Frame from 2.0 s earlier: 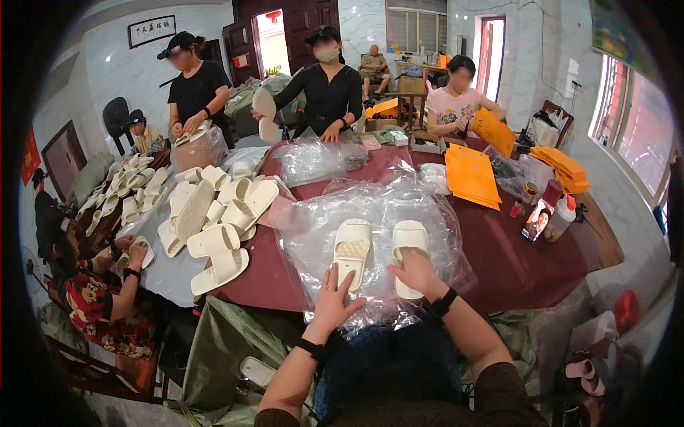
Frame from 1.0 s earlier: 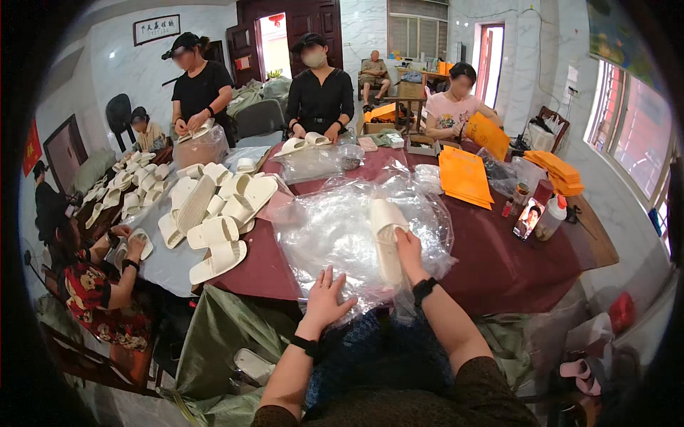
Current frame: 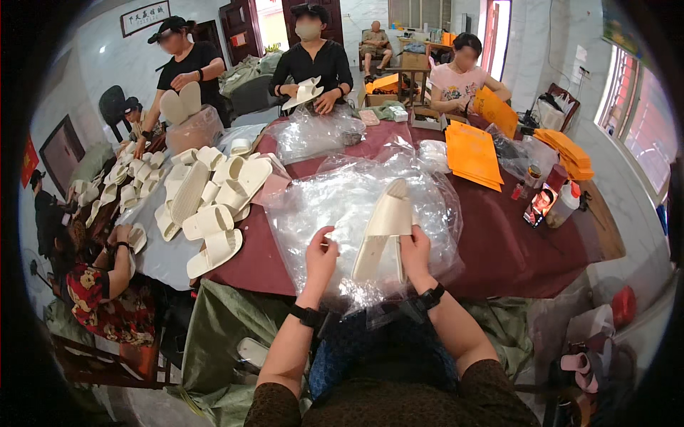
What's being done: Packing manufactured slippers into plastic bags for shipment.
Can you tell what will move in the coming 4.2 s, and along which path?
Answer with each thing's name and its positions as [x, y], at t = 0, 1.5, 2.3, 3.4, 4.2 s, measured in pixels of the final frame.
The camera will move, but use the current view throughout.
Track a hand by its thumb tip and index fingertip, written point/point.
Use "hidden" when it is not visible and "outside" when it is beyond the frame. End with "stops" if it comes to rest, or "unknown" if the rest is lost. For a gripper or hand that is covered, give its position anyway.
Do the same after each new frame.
cream slide slipper: [379, 233] [451, 235] [449, 256] [365, 247] [354, 224]
cream slide slipper: [403, 222] [469, 224] [470, 239] [405, 237] [387, 217]
clear plastic bag: [358, 237] [359, 221] [363, 221] [370, 213] [369, 221]
left hand: [337, 243]/[333, 227] [358, 266]/[360, 251] [360, 256]/[366, 252] [396, 274]/[406, 250] [346, 254]/[327, 236]
right hand: [400, 229]/[401, 237] [467, 232]/[463, 233] [464, 256]/[459, 250] [384, 270]/[388, 264] [371, 222]/[379, 230]

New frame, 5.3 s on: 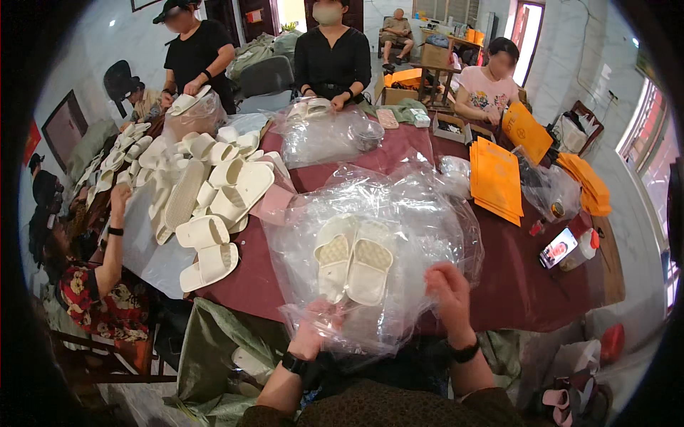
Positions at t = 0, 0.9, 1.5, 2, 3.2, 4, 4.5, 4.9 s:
cream slide slipper: [333, 259] [208, 376] hidden hidden hidden hidden hidden hidden
cream slide slipper: [370, 264] [224, 366] hidden hidden hidden hidden hidden hidden
clear plastic bag: [358, 272] [223, 389] hidden hidden hidden hidden hidden hidden
cream slide slipper: [210, 267] [210, 267] [211, 268] [215, 266] [345, 253] stops
cream slide slipper: [202, 232] [202, 232] [202, 232] [204, 232] [379, 262] stops
left hand: [321, 301]/[326, 301] [199, 399]/[199, 390] [209, 282]/[191, 277] [199, 252]/[201, 249] [349, 293]/[343, 268] [343, 283]/[341, 260] stops
right hand: [432, 277]/[426, 272] [386, 300]/[394, 276] [386, 299]/[396, 276] [383, 300]/[393, 279] [381, 304]/[390, 282] [462, 325]/[462, 320] [465, 336]/[466, 327] [477, 337]/[478, 330]

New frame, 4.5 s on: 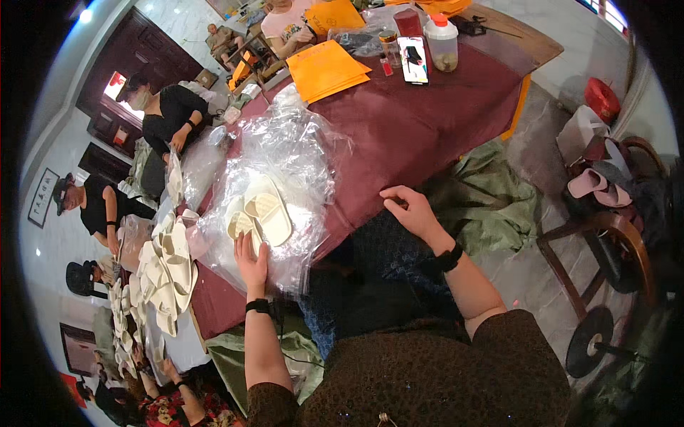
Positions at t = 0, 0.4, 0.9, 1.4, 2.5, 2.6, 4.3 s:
cream slide slipper: [243, 224] [243, 224] [243, 224] [243, 224] [247, 225] [250, 224] [316, 209]
cream slide slipper: [268, 211] [268, 211] [268, 211] [268, 211] [270, 206] [273, 202] [329, 173]
left hand: [263, 244]/[249, 232] [265, 243]/[251, 230] [268, 243]/[252, 231] [271, 241]/[254, 231] [269, 240]/[251, 232] [271, 240]/[253, 231] [284, 260]/[263, 237]
right hand: [387, 201]/[383, 193] [410, 193]/[407, 186] [409, 201]/[406, 197] [401, 203]/[398, 199] [276, 217]/[282, 202] [271, 221]/[278, 206] [322, 192]/[338, 193]

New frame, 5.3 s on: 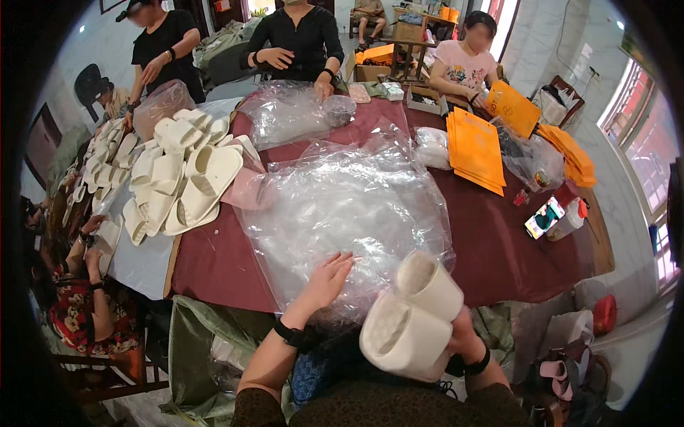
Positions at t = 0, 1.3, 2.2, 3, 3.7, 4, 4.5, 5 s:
cream slide slipper: [404, 338] [402, 316] [371, 339] [382, 310] [381, 294] [369, 264] [346, 243] [348, 240]
cream slide slipper: [431, 290] [436, 286] [400, 296] [420, 284] [421, 271] [412, 251] [387, 239] [388, 237]
clear plastic bag: [344, 233] [350, 234] [350, 232] [356, 242] [357, 245] [374, 253] stops
left hand: [350, 266]/[355, 256] [347, 298]/[342, 295] [345, 299]/[352, 285] [361, 305]/[379, 286] [366, 312]/[389, 291] [393, 343]/[424, 332] [339, 300]/[318, 266] [349, 284]/[334, 265]
right hand: [421, 327]/[419, 304] [421, 316]/[422, 299] [390, 328]/[395, 308] [396, 299]/[403, 301] [400, 292]/[403, 294] [383, 282]/[388, 265] [372, 317]/[371, 285] [405, 271]/[411, 257]

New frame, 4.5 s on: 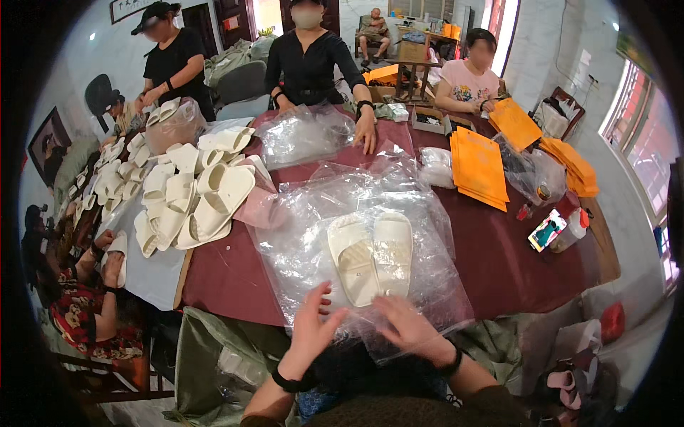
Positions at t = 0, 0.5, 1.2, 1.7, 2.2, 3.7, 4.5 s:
cream slide slipper: [353, 259] [355, 258] [335, 275] [182, 332] [240, 384] hidden hidden
cream slide slipper: [392, 255] [393, 254] [377, 267] [241, 328] [258, 378] hidden hidden
clear plastic bag: [379, 267] [377, 266] [363, 279] [229, 352] [250, 390] hidden hidden
cream slide slipper: [219, 207] [219, 207] [219, 207] [219, 207] [219, 207] [228, 196] [224, 143]
left hand: [346, 313]/[326, 281] [356, 300]/[342, 282] [347, 307]/[357, 305] [214, 376]/[205, 356] [230, 382]/[228, 373] [227, 212]/[201, 214] [176, 154]/[178, 141]
right hand: [377, 329]/[377, 299] [409, 286]/[415, 273] [432, 267]/[425, 260] [376, 300]/[381, 270] [375, 299]/[379, 270] [370, 302]/[379, 276] [367, 299]/[378, 271]

